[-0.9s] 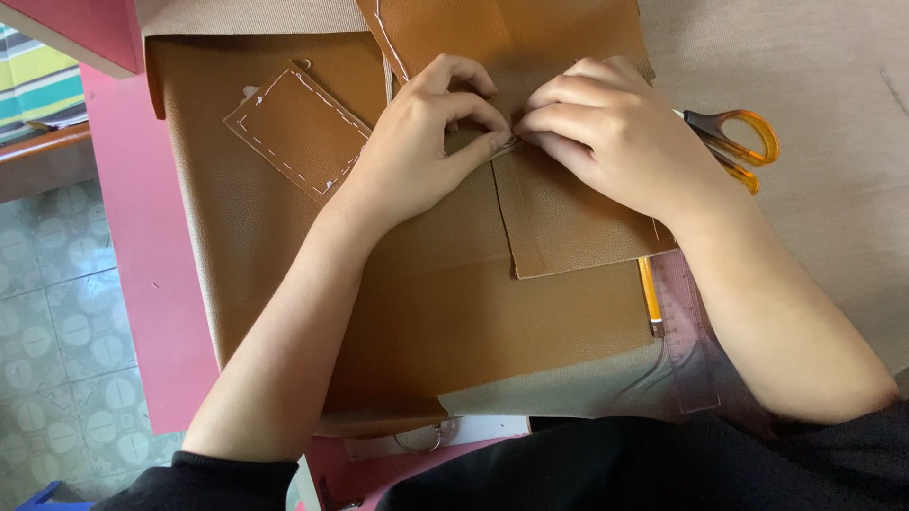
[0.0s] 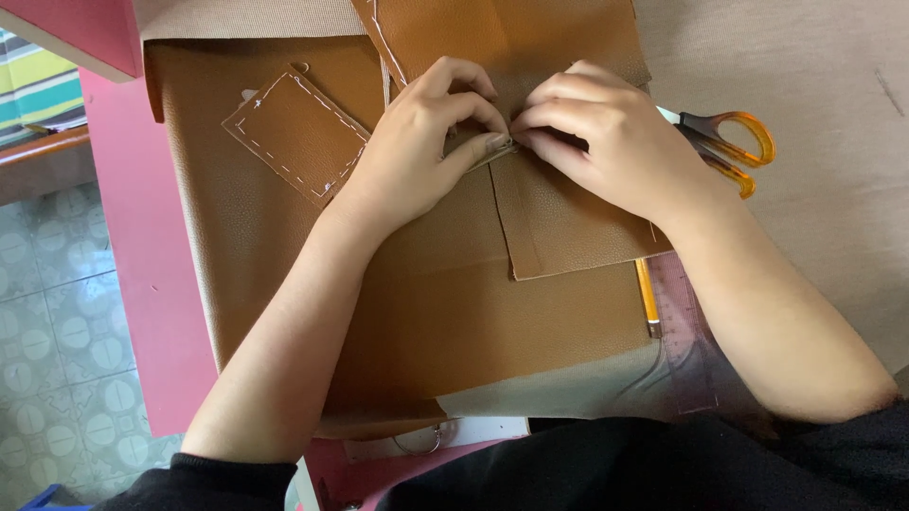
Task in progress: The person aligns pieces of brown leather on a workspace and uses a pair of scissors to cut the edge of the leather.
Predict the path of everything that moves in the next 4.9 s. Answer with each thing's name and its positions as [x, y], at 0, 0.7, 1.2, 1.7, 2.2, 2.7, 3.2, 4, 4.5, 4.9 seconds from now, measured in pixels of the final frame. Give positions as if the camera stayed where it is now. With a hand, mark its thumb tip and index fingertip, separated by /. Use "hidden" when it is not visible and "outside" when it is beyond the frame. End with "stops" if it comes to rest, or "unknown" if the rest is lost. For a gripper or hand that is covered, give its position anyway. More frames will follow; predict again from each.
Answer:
left hand: [498, 141]/[500, 136] [496, 135]/[498, 134] [496, 134]/[498, 131] [495, 133]/[498, 132] [495, 133]/[498, 130] [498, 134]/[502, 129] [500, 132]/[501, 126] [496, 122]/[495, 118] [500, 137]/[497, 127] [495, 146]/[500, 129]

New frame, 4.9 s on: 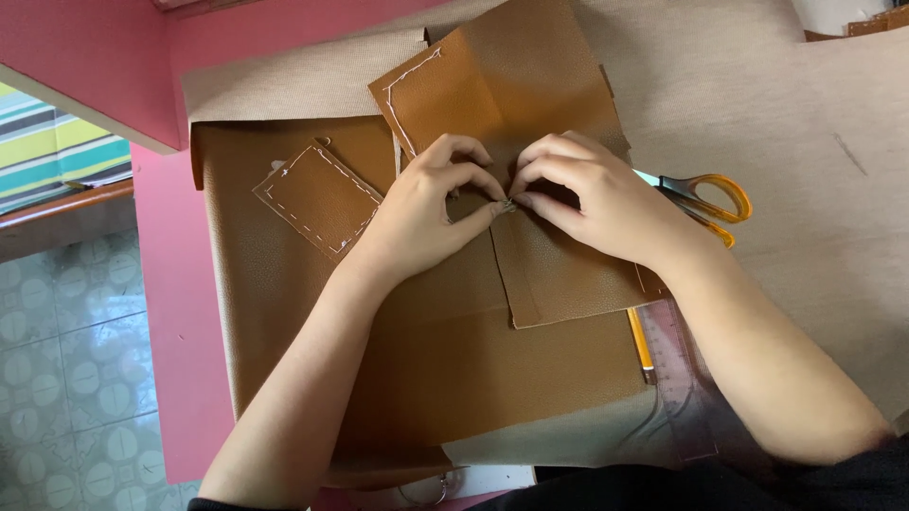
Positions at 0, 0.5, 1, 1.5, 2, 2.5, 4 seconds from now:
left hand: [494, 211]/[498, 196] [495, 206]/[497, 194] [496, 204]/[498, 190] [489, 191]/[494, 180] [491, 202]/[493, 190] [489, 198]/[489, 189] [498, 199]/[498, 191]

